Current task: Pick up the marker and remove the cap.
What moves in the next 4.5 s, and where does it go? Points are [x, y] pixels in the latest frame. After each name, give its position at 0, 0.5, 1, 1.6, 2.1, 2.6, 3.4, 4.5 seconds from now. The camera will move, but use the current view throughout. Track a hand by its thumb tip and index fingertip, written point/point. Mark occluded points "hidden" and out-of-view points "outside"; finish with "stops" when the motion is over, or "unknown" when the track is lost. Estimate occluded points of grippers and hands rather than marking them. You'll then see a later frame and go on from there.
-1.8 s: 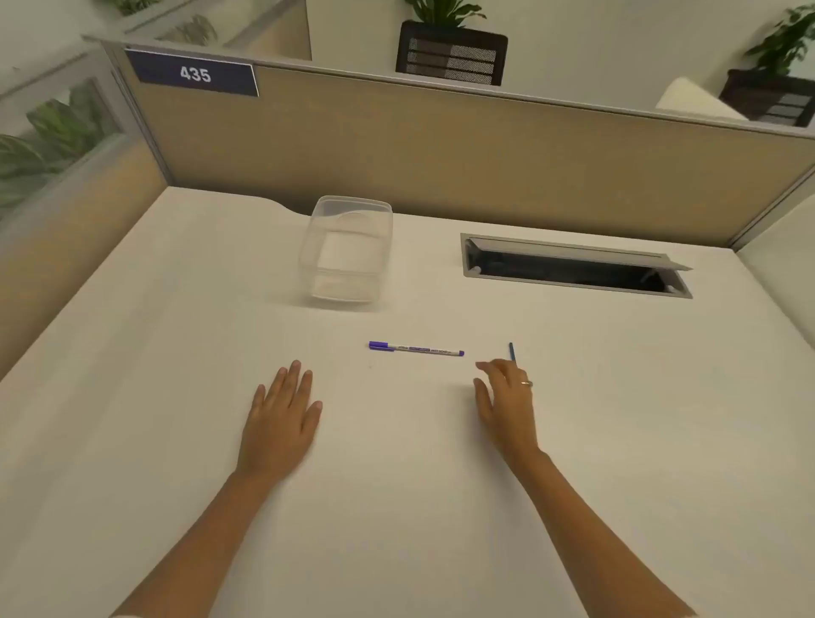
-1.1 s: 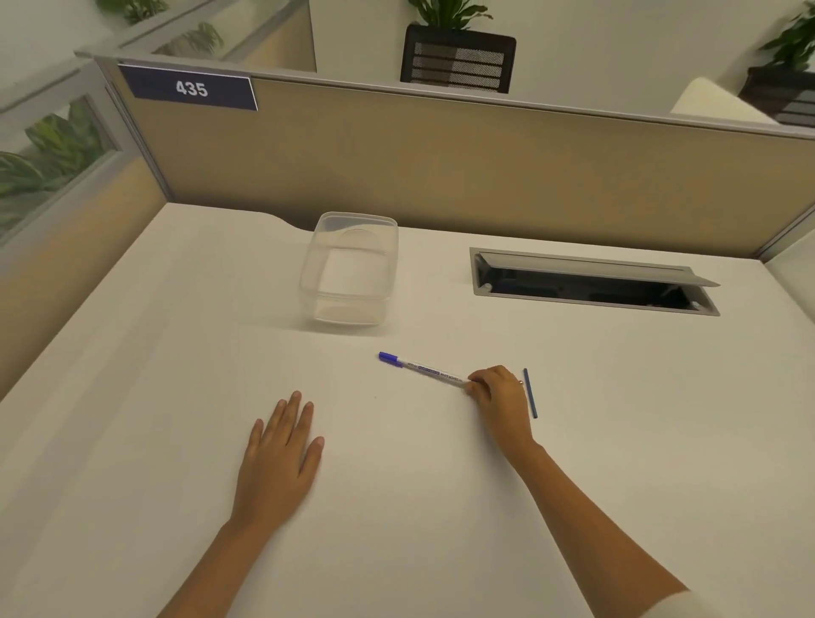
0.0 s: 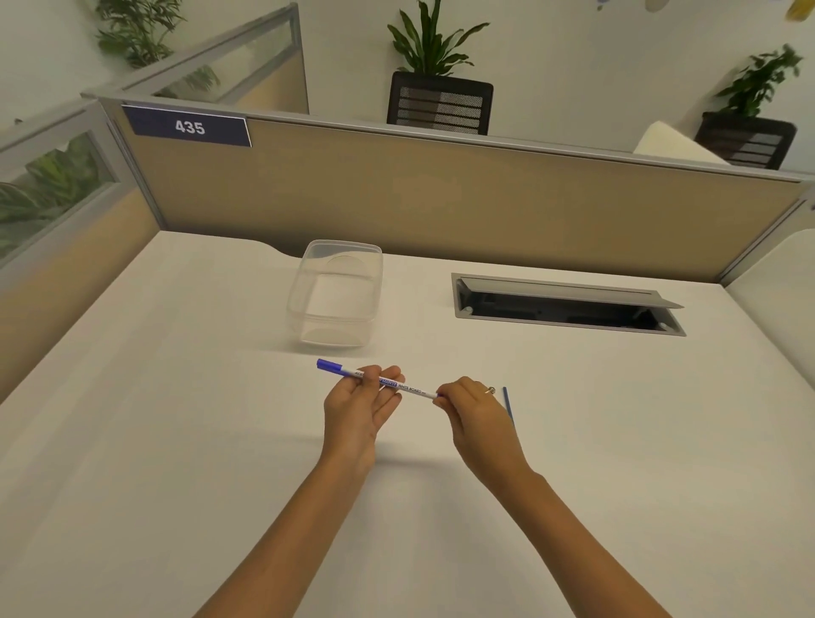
white marker with blue cap: [379, 381] [376, 363] [370, 360] [377, 353] [377, 355] [376, 361] [374, 366] [377, 371]
left hand: [375, 368]/[383, 368] [378, 355]/[381, 358] [365, 350]/[376, 351] [369, 337]/[378, 338] [371, 341]/[379, 342] [368, 348]/[378, 347] [362, 353]/[373, 349] [368, 359]/[377, 355]
right hand: [438, 397]/[439, 400] [430, 407]/[420, 422] [421, 389]/[427, 402] [435, 376]/[432, 403] [441, 375]/[437, 402] [433, 391]/[439, 395] [426, 392]/[427, 402] [447, 376]/[444, 413]

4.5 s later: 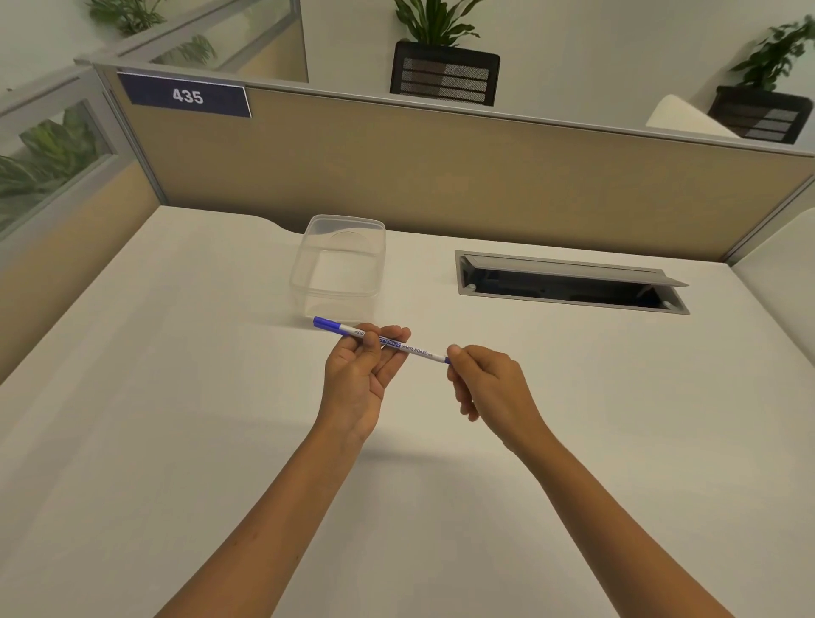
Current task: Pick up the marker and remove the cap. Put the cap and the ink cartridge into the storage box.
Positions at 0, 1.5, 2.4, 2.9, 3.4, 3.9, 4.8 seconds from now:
white marker with blue cap: [382, 342] [367, 344] [343, 383] [402, 334] [388, 334] [395, 362] [387, 345]
small blue end cap: [448, 361] [441, 354] [446, 379] [447, 385] stops
left hand: [373, 331]/[382, 327] [357, 336]/[366, 331] [341, 378]/[348, 375] [407, 335]/[409, 335] [391, 337]/[395, 337] [392, 364]/[400, 364] [385, 342]/[392, 345]
right hand: [452, 347]/[449, 383] [450, 346]/[443, 361] [464, 388]/[457, 384] [464, 395]/[462, 392] stops

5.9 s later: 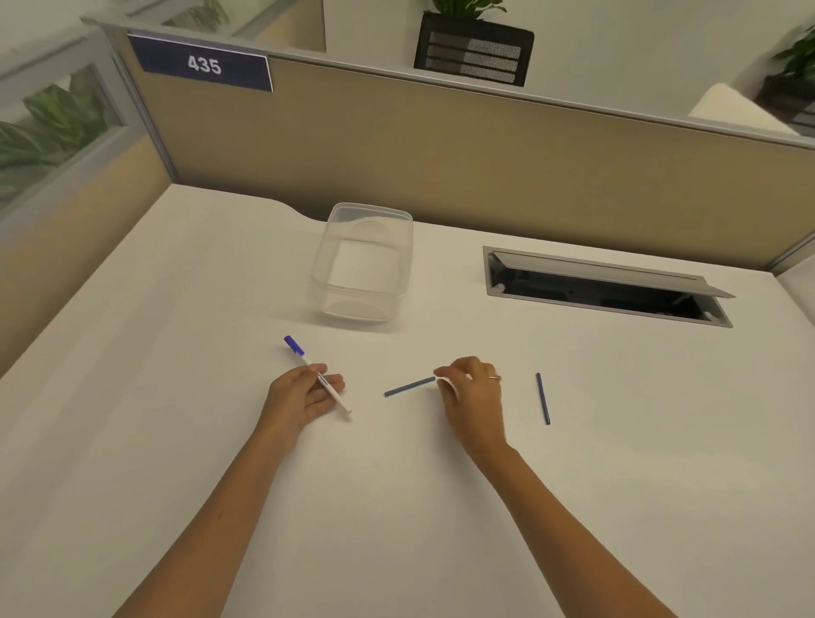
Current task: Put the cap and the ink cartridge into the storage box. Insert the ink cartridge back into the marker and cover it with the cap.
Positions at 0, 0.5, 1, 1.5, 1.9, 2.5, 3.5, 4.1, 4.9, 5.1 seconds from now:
white marker with blue cap: [318, 377] [302, 351] [294, 340] [297, 340] [300, 340] [304, 365] [379, 365] [415, 365] [423, 371] [396, 370]
thin blue ink cartridge: [410, 386] [393, 338] [359, 249] [359, 269] stops
thin blue ink cartridge: [542, 398] [542, 398] hidden hidden hidden [539, 388] [522, 383] [530, 366] hidden hidden
left hand: [316, 373]/[328, 371] [304, 350]/[313, 348] [297, 336]/[303, 332] [297, 337]/[305, 332] [304, 338]/[310, 333] [309, 364]/[314, 363] [379, 363]/[388, 359] [414, 366]/[426, 361] [425, 370]/[440, 372] [399, 369]/[407, 365]
right hand: [446, 385]/[438, 375] [404, 344]/[401, 342] [361, 244]/[366, 250] [358, 263]/[366, 254] [394, 226]/[396, 238] [528, 383]/[542, 377] [514, 383]/[509, 381] [522, 360]/[529, 351] [520, 367]/[514, 357] [510, 374]/[505, 368]

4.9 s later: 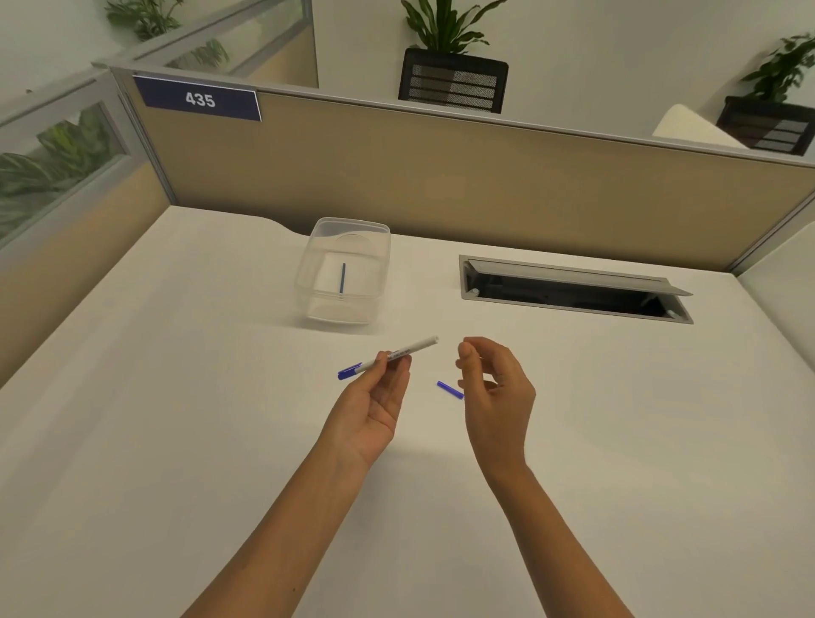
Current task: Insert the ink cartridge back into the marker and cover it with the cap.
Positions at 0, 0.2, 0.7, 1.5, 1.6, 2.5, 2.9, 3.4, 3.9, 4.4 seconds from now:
white marker with blue cap: [388, 357] [368, 360] [347, 381] [361, 368] [361, 367] [377, 358] [377, 355] [378, 354] [385, 362] [383, 353]
small blue end cap: [450, 390] [450, 390] [449, 390] [421, 379] [423, 379] [444, 369] [446, 366] [449, 366] [455, 368] hidden
left hand: [391, 357]/[402, 357] [370, 359]/[378, 356] [355, 382]/[357, 376] [365, 368]/[371, 364] [365, 366]/[371, 363] [378, 356]/[385, 350] [376, 350]/[387, 346] [375, 347]/[387, 343] [380, 355]/[392, 350] [382, 348]/[392, 346]
right hand: [469, 348]/[465, 341] [471, 362]/[466, 357] [461, 397]/[458, 394] [431, 389]/[426, 386] [434, 388]/[429, 384] [454, 361]/[446, 382] [451, 368]/[446, 376] [454, 372]/[453, 370] [459, 372]/[459, 369] [456, 365]/[450, 370]

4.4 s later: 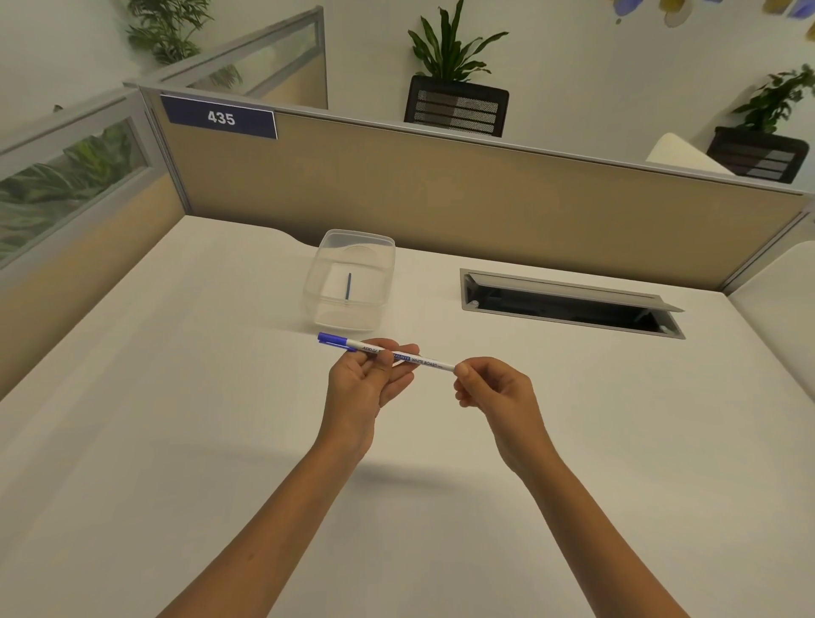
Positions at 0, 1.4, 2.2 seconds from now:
white marker with blue cap: [388, 353] [398, 360] [412, 387]
small blue end cap: hidden [459, 368] [459, 392]
left hand: [388, 348]/[397, 347] [394, 352]/[405, 352] [363, 382]/[367, 379]
right hand: [457, 365]/[452, 370] [459, 373]/[458, 366] [463, 396]/[457, 392]

